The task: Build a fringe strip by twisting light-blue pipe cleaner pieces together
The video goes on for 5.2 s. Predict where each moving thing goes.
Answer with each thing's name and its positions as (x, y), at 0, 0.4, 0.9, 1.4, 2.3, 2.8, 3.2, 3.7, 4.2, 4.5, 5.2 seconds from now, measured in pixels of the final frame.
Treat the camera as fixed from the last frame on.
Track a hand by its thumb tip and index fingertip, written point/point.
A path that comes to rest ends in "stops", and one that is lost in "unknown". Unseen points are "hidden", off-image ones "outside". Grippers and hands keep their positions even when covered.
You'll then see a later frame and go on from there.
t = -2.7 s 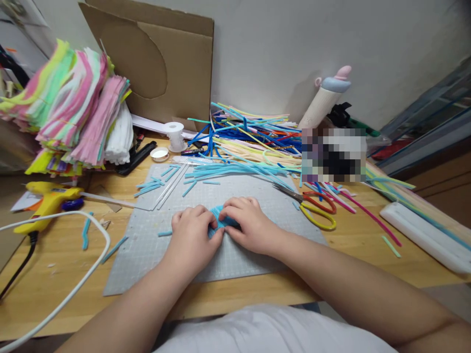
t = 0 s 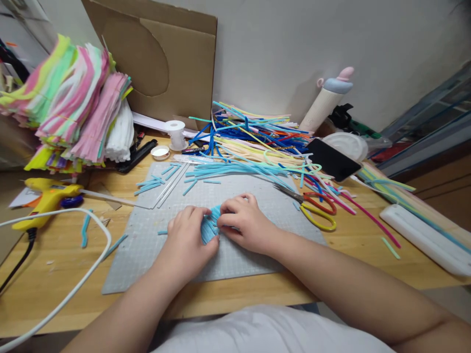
left hand: (213, 235)/(212, 216) (214, 234)/(213, 215) (215, 233)/(213, 215) (218, 233)/(215, 216) (217, 234)/(213, 215) (217, 235)/(215, 216) (218, 233)/(215, 216) (219, 232)/(217, 217) (210, 238)/(206, 217) (206, 237)/(206, 218) (208, 235)/(211, 236)

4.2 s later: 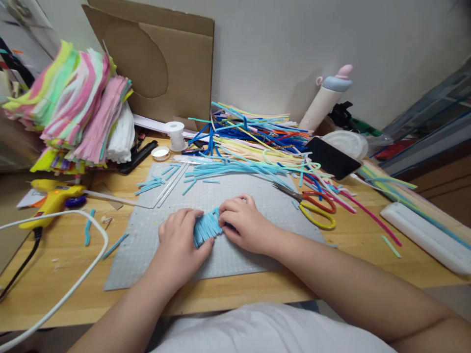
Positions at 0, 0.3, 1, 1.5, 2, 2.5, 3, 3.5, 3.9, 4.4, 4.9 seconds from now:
left hand: (208, 237)/(205, 216) (204, 236)/(205, 217) (207, 234)/(210, 235) (208, 234)/(210, 234) (210, 234)/(214, 224) (209, 234)/(212, 223) (209, 234)/(212, 224) (209, 234)/(211, 225) (209, 239)/(211, 238) (208, 234)/(211, 234) (207, 235)/(212, 234)

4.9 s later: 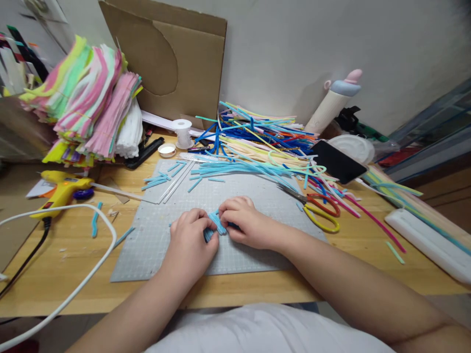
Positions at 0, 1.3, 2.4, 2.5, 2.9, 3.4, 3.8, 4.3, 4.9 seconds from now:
left hand: (212, 232)/(217, 232) (213, 236)/(216, 239) (216, 236)/(212, 222) (216, 237)/(213, 222) (214, 239)/(214, 222) (214, 239)/(215, 222) (215, 239)/(214, 227) (219, 236)/(214, 227) (213, 237)/(216, 239)

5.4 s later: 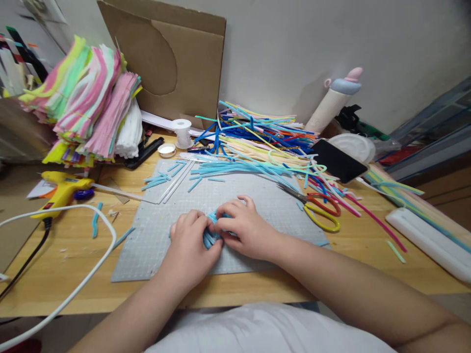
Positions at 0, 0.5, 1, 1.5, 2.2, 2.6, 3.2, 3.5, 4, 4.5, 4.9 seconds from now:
light-blue pipe cleaner fringe strip: (213, 221) (214, 223) (214, 223) (214, 221) (214, 219) (217, 212) (217, 213) (217, 209) stops
left hand: (216, 237)/(214, 234) (214, 237)/(212, 227) (219, 238)/(214, 226) (212, 237)/(213, 238) (216, 233)/(217, 238) (218, 227)/(220, 232) (214, 245)/(215, 250) (215, 243)/(215, 236) (215, 236)/(210, 218) (205, 240)/(208, 221) (205, 240)/(208, 221)
right hand: (225, 234)/(218, 235) (224, 233)/(220, 233) (223, 233)/(220, 234) (224, 233)/(220, 233) (226, 231)/(219, 230) (226, 226)/(221, 226) (229, 225)/(221, 225) (220, 234)/(218, 236) stops

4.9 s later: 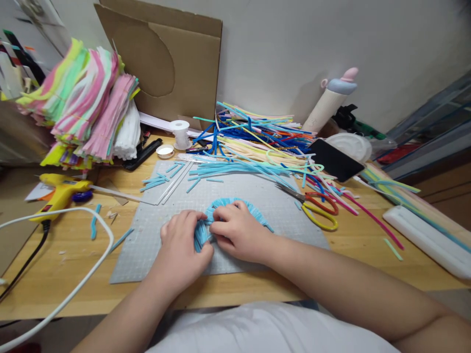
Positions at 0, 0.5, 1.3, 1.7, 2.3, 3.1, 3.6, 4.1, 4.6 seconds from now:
left hand: (203, 241)/(207, 222) (207, 239)/(207, 222) (206, 241)/(207, 223) (211, 240)/(207, 223) (212, 238)/(205, 224) (207, 238)/(209, 241) (215, 233)/(204, 217) (218, 233)/(210, 217) (219, 233)/(213, 217)

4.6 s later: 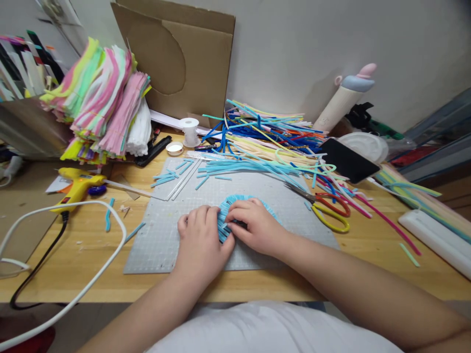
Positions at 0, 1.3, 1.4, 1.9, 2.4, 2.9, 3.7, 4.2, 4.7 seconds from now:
left hand: (228, 230)/(222, 214) (226, 232)/(221, 214) (226, 233)/(221, 214) (222, 234)/(220, 214) (225, 235)/(219, 221) (222, 234)/(224, 240) (220, 233)/(216, 216) stops

